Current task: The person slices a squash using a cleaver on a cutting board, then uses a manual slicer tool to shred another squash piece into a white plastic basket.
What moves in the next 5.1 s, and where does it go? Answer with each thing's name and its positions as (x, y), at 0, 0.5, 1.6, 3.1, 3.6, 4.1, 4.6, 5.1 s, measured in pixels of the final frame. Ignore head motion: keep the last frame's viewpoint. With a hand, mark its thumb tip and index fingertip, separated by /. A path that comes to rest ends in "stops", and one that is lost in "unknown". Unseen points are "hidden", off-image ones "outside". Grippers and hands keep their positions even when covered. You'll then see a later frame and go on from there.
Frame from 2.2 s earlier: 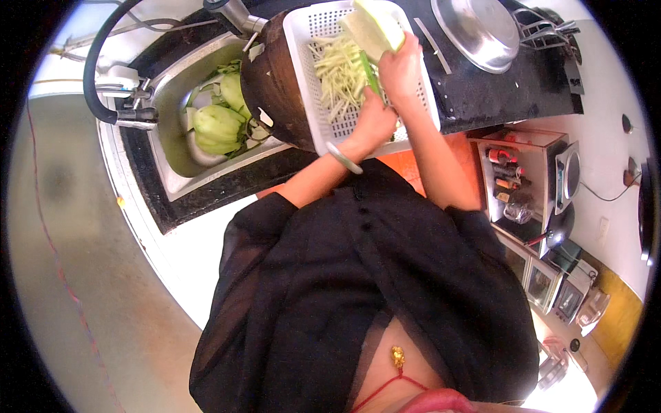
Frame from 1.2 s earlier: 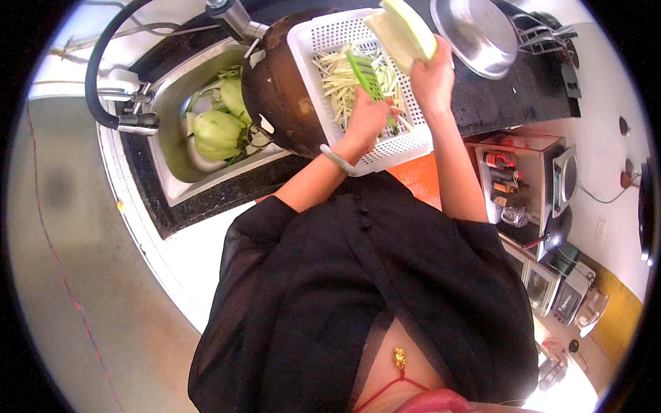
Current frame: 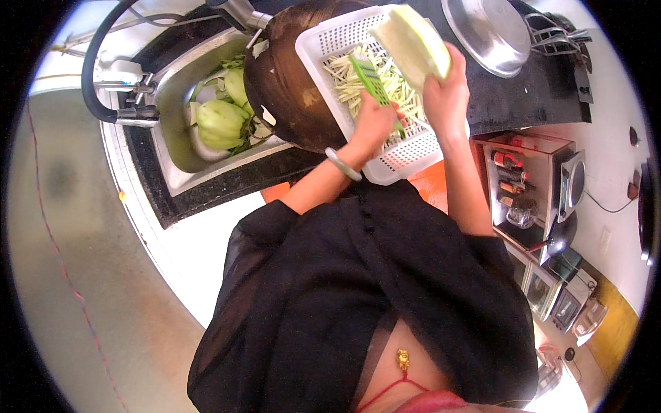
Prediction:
peeled green squash piece: (413, 45) (417, 31) (497, 301) outside outside (429, 399) (444, 393) (463, 375)
green handheld slicer: (370, 82) (412, 102) hidden hidden hidden hidden hidden hidden
left hand: (393, 110)/(384, 90) (411, 144)/(408, 124) (479, 156)/(488, 132) outside/(404, 412) outside (431, 399)/(431, 397) (446, 393)/(447, 391) (462, 378)/(462, 374)
right hand: (438, 74)/(448, 43) (438, 60)/(449, 35) (473, 313)/(485, 305) (397, 412)/(395, 411) outside (404, 410)/(406, 409) (389, 390)/(388, 390) (445, 405)/(444, 404)

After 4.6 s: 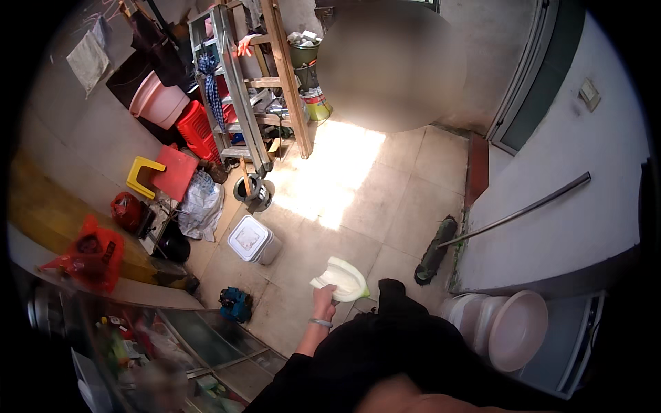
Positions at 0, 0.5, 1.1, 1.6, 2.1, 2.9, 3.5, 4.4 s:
peeled green squash piece: (343, 280) (289, 251) (279, 206) (303, 177) (303, 165) (304, 166) (317, 179) (403, 205)
metal door with bars: (413, 62) (413, 62) (413, 62) (413, 62) (370, 27) (364, 29) (363, 25) (379, 20)
left hand: (335, 291)/(332, 283) (291, 257)/(291, 256) (280, 209)/(284, 209) (294, 170)/(299, 174) (299, 159)/(303, 164) (304, 163)/(308, 168) (312, 169)/(314, 173) (405, 205)/(405, 209)
right hand: (443, 364)/(443, 366) (396, 127)/(398, 132) (379, 131)/(380, 134) (340, 32)/(342, 33) (337, 22)/(342, 20) (336, 21)/(340, 20) (325, 31)/(329, 30) outside

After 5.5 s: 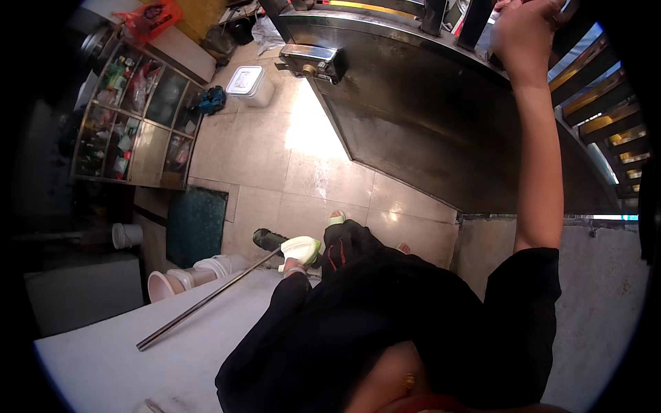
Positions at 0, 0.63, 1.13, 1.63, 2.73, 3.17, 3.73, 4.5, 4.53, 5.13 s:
peeled green squash piece: (301, 250) (324, 264) (332, 275) (331, 261) (320, 204) (300, 206) (225, 201) (135, 254) (132, 254) (91, 226)
metal door with bars: (434, 103) (445, 190) (428, 189) (435, 110) (528, 84) (497, 58) hidden hidden hidden hidden
left hand: (295, 255)/(296, 255) (314, 272)/(314, 272) (320, 281)/(319, 281) (324, 270)/(324, 272) (309, 212)/(313, 217) (294, 217)/(298, 226) (223, 208)/(225, 215) (134, 258)/(136, 262) (131, 259)/(133, 263) (89, 229)/(90, 228)

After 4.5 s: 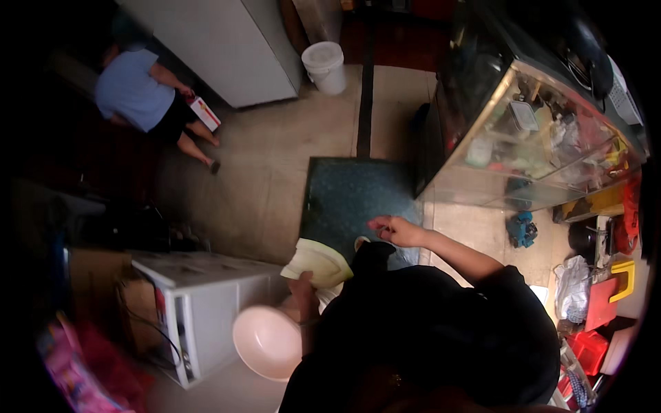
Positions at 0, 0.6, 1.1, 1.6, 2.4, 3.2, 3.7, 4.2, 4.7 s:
peeled green squash piece: (319, 264) (338, 43) outside outside outside stops
left hand: (310, 276)/(301, 262) (329, 38)/(331, 36) outside outside outside outside stops
right hand: (380, 237)/(371, 227) (360, 35)/(345, 44) outside outside outside stops

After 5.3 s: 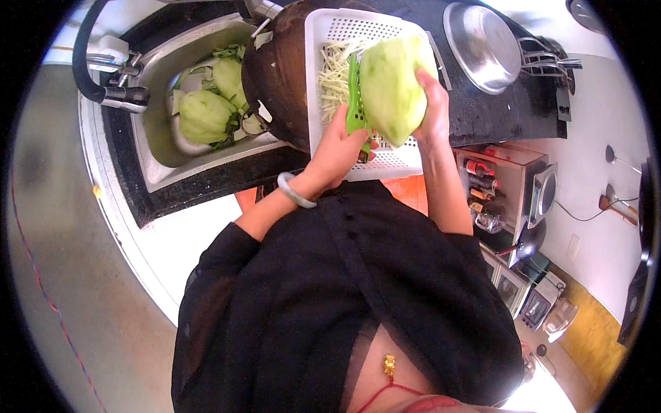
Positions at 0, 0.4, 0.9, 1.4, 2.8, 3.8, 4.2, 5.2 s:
peeled green squash piece: (393, 88) (390, 102) (394, 104) (382, 62) (407, 78) (430, 43) (397, 79) (385, 85)
green handheld slicer: (357, 97) (350, 95) (352, 95) (357, 106) (353, 92) (386, 117) (365, 97) (356, 103)
left hand: (369, 129)/(366, 108) (364, 126)/(359, 105) (370, 126)/(366, 107) (374, 130)/(368, 112) (373, 122)/(366, 104) (389, 156)/(385, 138) (382, 134)/(375, 120) (377, 134)/(371, 119)
right hand: (419, 73)/(405, 64) (411, 84)/(398, 78) (414, 83)/(400, 77) (408, 40)/(395, 37) (429, 57)/(412, 51) (449, 27)/(441, 26) (415, 60)/(406, 59) (404, 62)/(396, 64)

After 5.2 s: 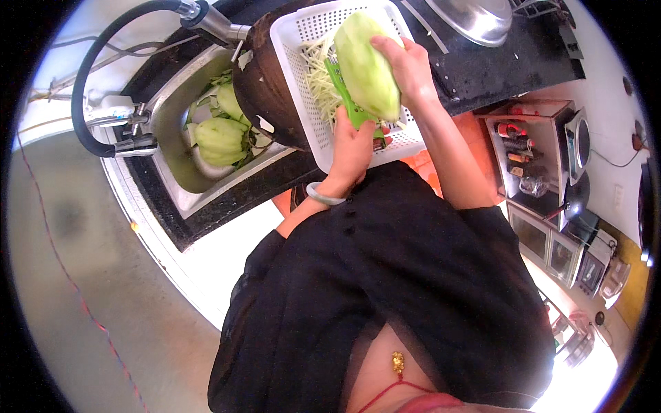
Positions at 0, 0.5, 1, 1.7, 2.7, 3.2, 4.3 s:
peeled green squash piece: (368, 67) (390, 36) (393, 85) (381, 21) (398, 12) (446, 28) (456, 189)
green handheld slicer: (344, 94) (351, 92) (349, 81) (394, 109) (401, 96) (337, 73) (351, 57)
left hand: (375, 118)/(366, 105) (371, 123)/(365, 107) (370, 113)/(360, 93) (399, 144)/(394, 122) (411, 142)/(402, 119) (348, 100)/(345, 80) (366, 61)/(372, 52)
right hand: (375, 38)/(373, 43) (396, 9)/(393, 13) (388, 76)/(392, 66) (373, 1)/(382, 0) outside (469, 11)/(458, 7) (481, 197)/(470, 182)

